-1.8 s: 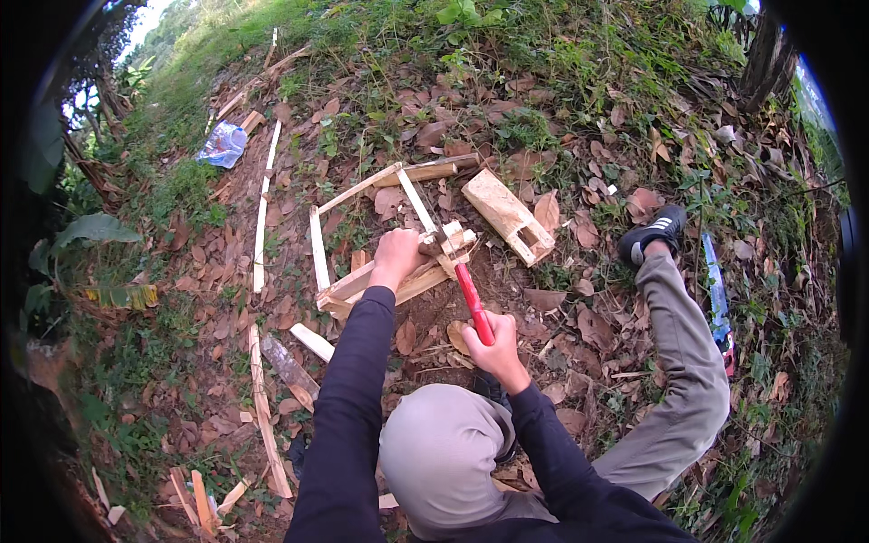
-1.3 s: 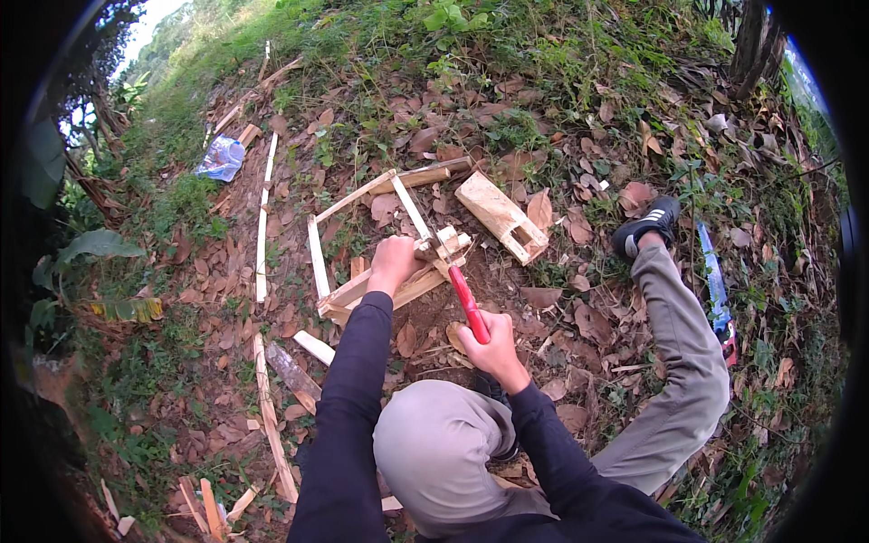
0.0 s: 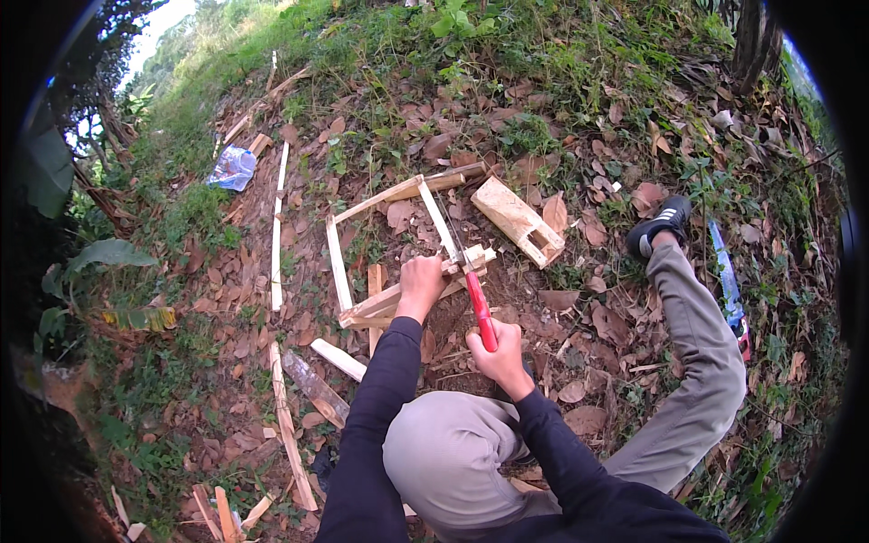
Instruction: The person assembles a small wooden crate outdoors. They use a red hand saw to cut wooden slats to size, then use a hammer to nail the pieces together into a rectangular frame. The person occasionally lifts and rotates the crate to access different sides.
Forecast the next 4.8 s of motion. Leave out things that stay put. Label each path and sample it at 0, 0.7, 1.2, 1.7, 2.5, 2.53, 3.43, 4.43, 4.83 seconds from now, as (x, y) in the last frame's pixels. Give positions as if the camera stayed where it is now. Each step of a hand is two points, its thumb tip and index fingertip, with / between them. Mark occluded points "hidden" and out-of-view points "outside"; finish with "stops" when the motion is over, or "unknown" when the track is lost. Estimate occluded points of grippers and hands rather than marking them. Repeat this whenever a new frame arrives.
red-handled hand saw: (472, 282) (490, 309) (505, 326) (487, 317) (500, 312) (498, 314) (538, 300) (504, 303) (507, 297)
wooden crate frame: (403, 262) (401, 250) (401, 245) (411, 249) (410, 261) (411, 261) (425, 267) (419, 260) (417, 262)
left hand: (448, 276)/(437, 269) (439, 262)/(421, 252) (439, 263)/(421, 251) (439, 266)/(436, 265) (447, 275)/(443, 272) (446, 274)/(443, 272) (470, 260)/(470, 261) (451, 270)/(449, 268) (451, 262)/(450, 261)
right hand: (473, 334)/(487, 343) (498, 360)/(514, 370) (511, 378)/(527, 386) (489, 368)/(505, 376) (499, 362)/(515, 363) (498, 360)/(514, 365) (545, 348)/(554, 357) (512, 354)/(524, 362) (517, 339)/(529, 351)

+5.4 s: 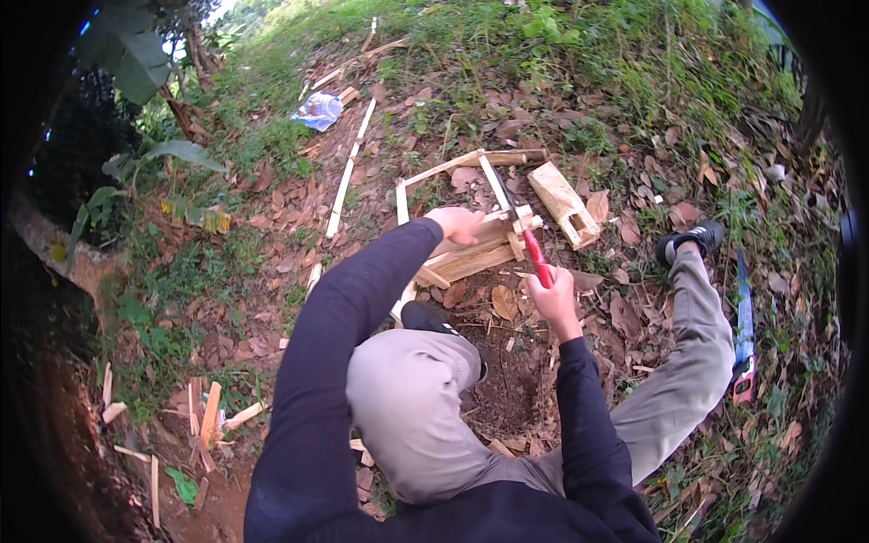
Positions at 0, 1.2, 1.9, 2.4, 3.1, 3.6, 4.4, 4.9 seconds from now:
red-handled hand saw: (530, 239) (530, 243) (531, 253) (529, 262) (564, 324) (534, 271) stops
left hand: (471, 245)/(475, 220) (470, 258)/(467, 224) (496, 240)/(486, 234) (497, 246)/(484, 239) (495, 243)/(483, 230) stops
right hand: (532, 276)/(543, 289) (532, 279)/(543, 290) (530, 286)/(542, 302) (525, 296)/(532, 311) (559, 366)/(558, 373) (529, 312)/(535, 325) (534, 314)/(543, 327) (537, 316)/(545, 330)

